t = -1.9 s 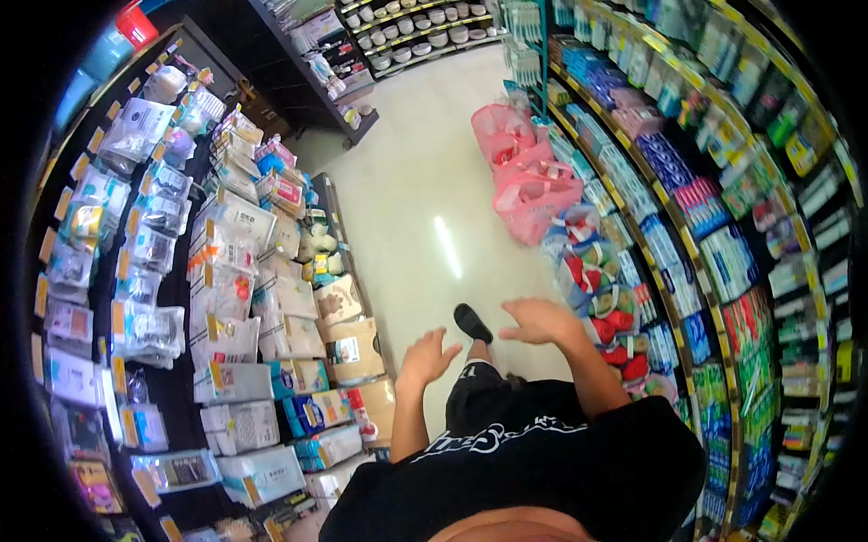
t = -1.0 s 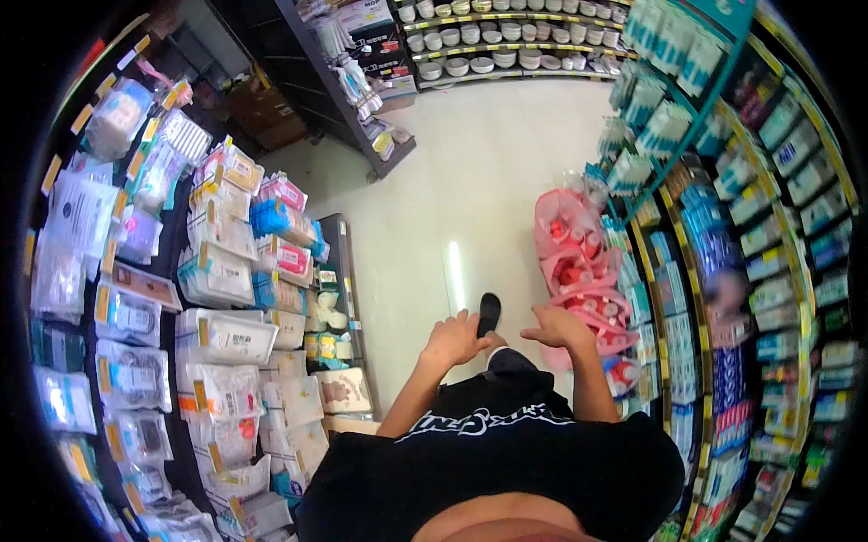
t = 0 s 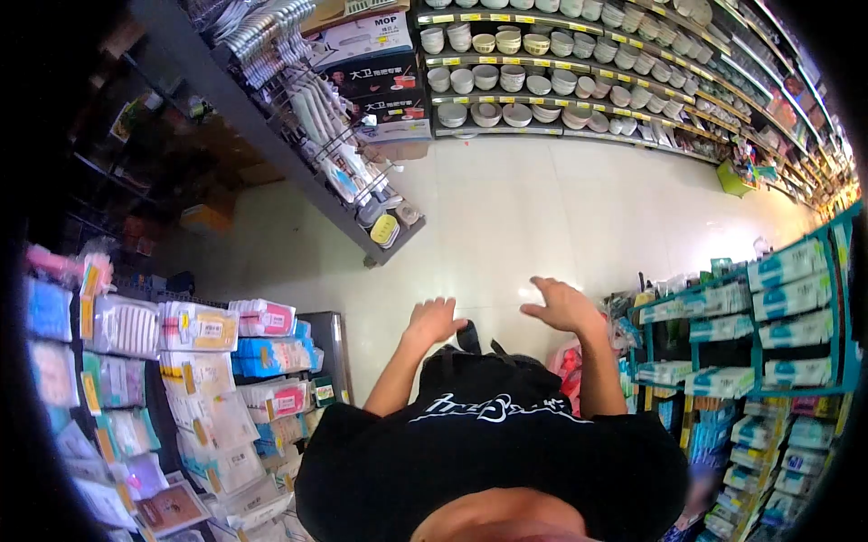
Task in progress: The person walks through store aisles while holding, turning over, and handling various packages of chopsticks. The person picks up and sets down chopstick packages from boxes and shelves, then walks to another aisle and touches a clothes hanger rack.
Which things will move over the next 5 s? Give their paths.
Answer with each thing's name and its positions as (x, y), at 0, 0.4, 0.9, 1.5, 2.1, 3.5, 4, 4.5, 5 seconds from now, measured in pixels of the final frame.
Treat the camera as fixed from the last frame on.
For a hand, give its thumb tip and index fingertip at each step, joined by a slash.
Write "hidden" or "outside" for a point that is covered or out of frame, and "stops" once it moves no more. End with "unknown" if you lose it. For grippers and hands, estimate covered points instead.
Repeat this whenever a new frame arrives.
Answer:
pack of black and gold chopsticks: hidden hidden outside outside outside (468, 108) (561, 282) (568, 475) outside
left hand: (463, 322)/(449, 307) (458, 197)/(446, 186) (437, 62)/(424, 63) (401, 15)/(385, 15) outside/(368, 3) (536, 97)/(527, 105) (605, 213)/(610, 231) (622, 385)/(612, 412) outside
right hand: (526, 308)/(537, 281) (530, 183)/(542, 175) (489, 54)/(495, 48) (431, 7)/(433, 5) outside (507, 87)/(501, 93) (565, 189)/(567, 212) (582, 376)/(580, 390) outside

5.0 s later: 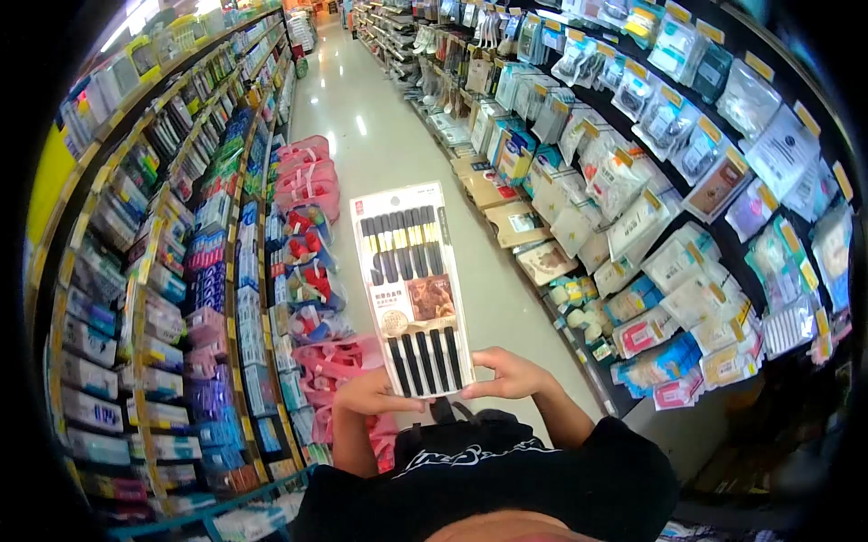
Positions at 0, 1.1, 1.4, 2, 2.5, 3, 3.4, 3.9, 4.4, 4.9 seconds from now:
pack of black and gold chopsticks: (412, 294) (364, 75) (353, 67) (354, 40) (369, 20) (373, 16) (386, 13) (407, 10) (415, 9) (418, 10)
left hand: (421, 406)/(434, 395) (362, 127)/(366, 127) (353, 106)/(357, 105) (355, 65)/(358, 64) (362, 40)/(365, 41) (365, 32)/(369, 30) (376, 27)/(379, 25) (398, 23)/(402, 20) (409, 20)/(412, 17) (410, 18)/(414, 15)
right hand: (465, 397)/(451, 377) (386, 107)/(380, 107) (370, 91)/(365, 92) (369, 58)/(365, 59) (373, 35)/(370, 36) (371, 31)/(370, 32) (379, 27)/(380, 28) (400, 23)/(402, 23) (410, 18)/(413, 18) (410, 18)/(414, 18)

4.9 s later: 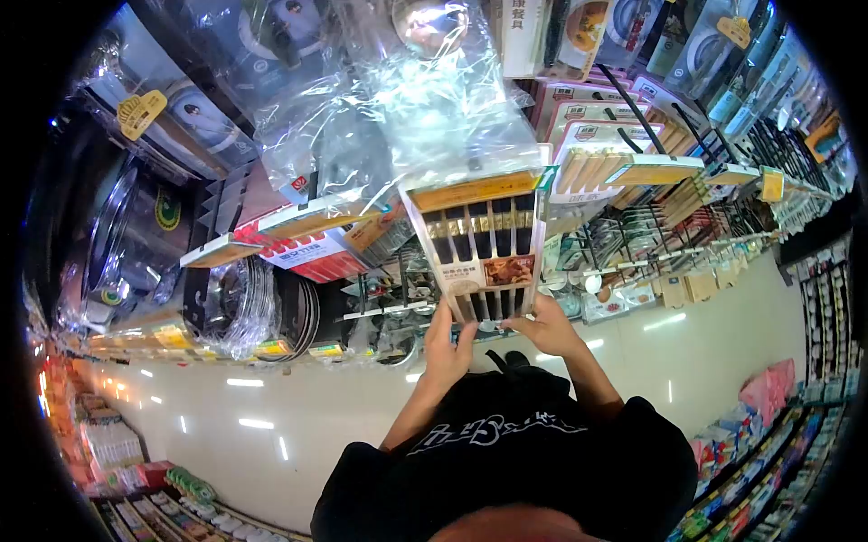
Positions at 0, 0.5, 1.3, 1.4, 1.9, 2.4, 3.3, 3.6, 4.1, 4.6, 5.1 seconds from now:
pack of black and gold chopsticks: (486, 260) (479, 246) (471, 208) (470, 192) (481, 170) hidden hidden hidden hidden hidden hidden
left hand: (470, 324)/(450, 290) (463, 322)/(446, 283) (452, 244)/(459, 248) (448, 231)/(454, 236) (508, 269)/(477, 262) (709, 316)/(707, 305) (780, 353)/(777, 350) (797, 354)/(795, 349) (804, 345)/(802, 339) (830, 343)/(829, 339) (828, 331)/(826, 328)
right hand: (507, 324)/(502, 302) (491, 316)/(500, 289) (500, 247)/(495, 247) (495, 231)/(490, 234) (560, 317)/(547, 294) (715, 331)/(710, 322) (779, 382)/(778, 388) (794, 383)/(792, 388) (815, 363)/(812, 367) (829, 355)/(828, 359) (831, 334)/(830, 338)

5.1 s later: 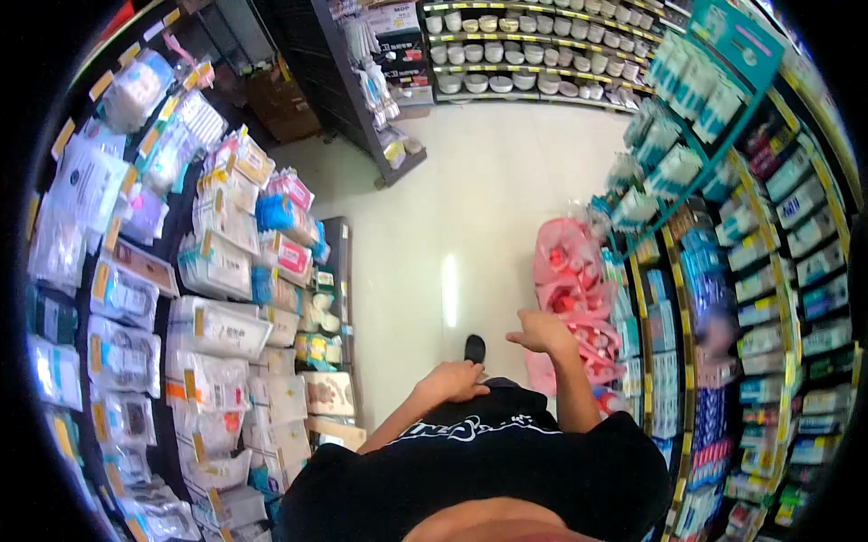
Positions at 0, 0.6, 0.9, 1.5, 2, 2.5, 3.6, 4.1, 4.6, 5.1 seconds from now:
stack of black and gold chopstick packs: hidden outside outside outside outside outside outside outside (406, 6) (430, 28)
left hand: (487, 391)/(478, 372) (424, 205)/(412, 206) (425, 101)/(417, 100) (447, 57)/(442, 60) (429, 39)/(424, 45) outside outside outside (437, 1)/(424, 2) (458, 15)/(453, 24)
right hand: (511, 338)/(526, 321) (450, 164)/(457, 160) (451, 85)/(459, 84) (463, 34)/(468, 37) (436, 15)/(435, 19) outside outside outside (438, 1)/(423, 2) (451, 18)/(440, 22)

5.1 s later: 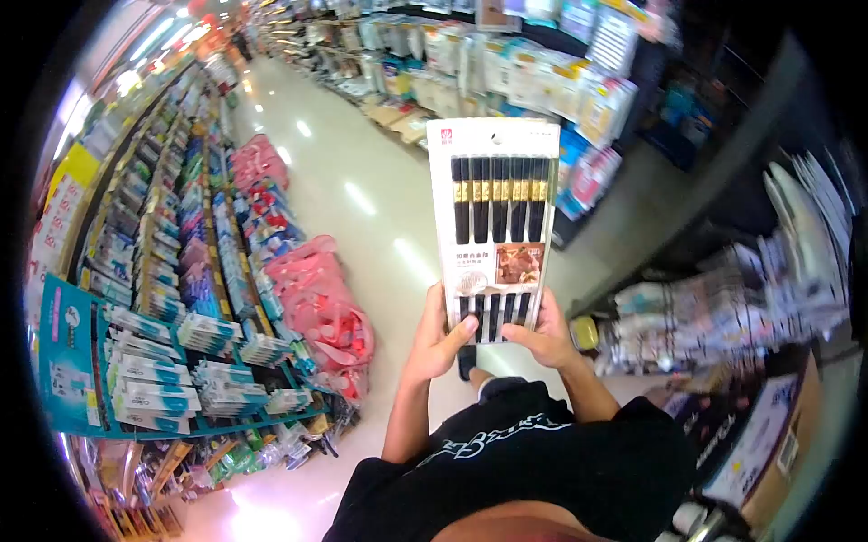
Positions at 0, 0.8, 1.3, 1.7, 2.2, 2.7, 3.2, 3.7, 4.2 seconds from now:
stack of black and gold chopstick packs: (494, 241) (313, 121) (292, 80) (287, 70) (291, 51) (281, 52) (269, 49) (271, 41) (273, 38)
left hand: (474, 320)/(458, 279) (310, 146)/(299, 142) (287, 95)/(282, 95) (285, 78)/(284, 80) (289, 55)/(291, 59) (282, 56)/(283, 59) (269, 51)/(269, 52) (268, 46)/(269, 47) (270, 41)/(270, 42)
right hand: (504, 329)/(515, 297) (331, 142)/(335, 133) (297, 93)/(305, 86) (294, 76)/(298, 74) (302, 52)/(303, 51) (285, 51)/(288, 51) (278, 43)/(278, 48) (274, 40)/(274, 41) (273, 40)/(276, 39)

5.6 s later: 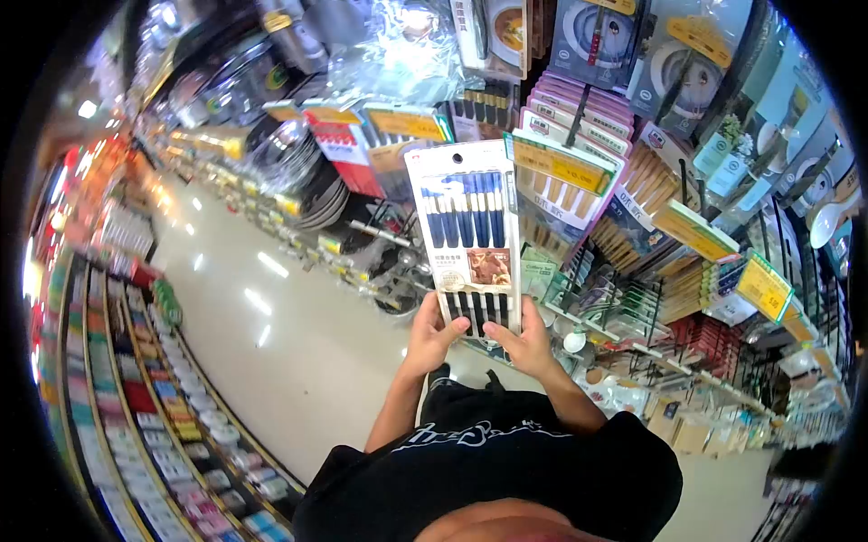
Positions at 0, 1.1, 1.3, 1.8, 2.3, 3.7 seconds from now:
stack of black and gold chopstick packs: (469, 247) (459, 227) (449, 220) (444, 214) (453, 208) (480, 153)
left hand: (468, 320)/(457, 291) (414, 254)/(425, 228) (403, 252)/(415, 223) (396, 245)/(409, 210) (408, 244)/(416, 204) (465, 209)/(441, 184)
right hand: (488, 326)/(495, 298) (434, 268)/(463, 251) (425, 261)/(453, 241) (421, 258)/(456, 239) (427, 257)/(463, 235) (467, 290)/(505, 263)

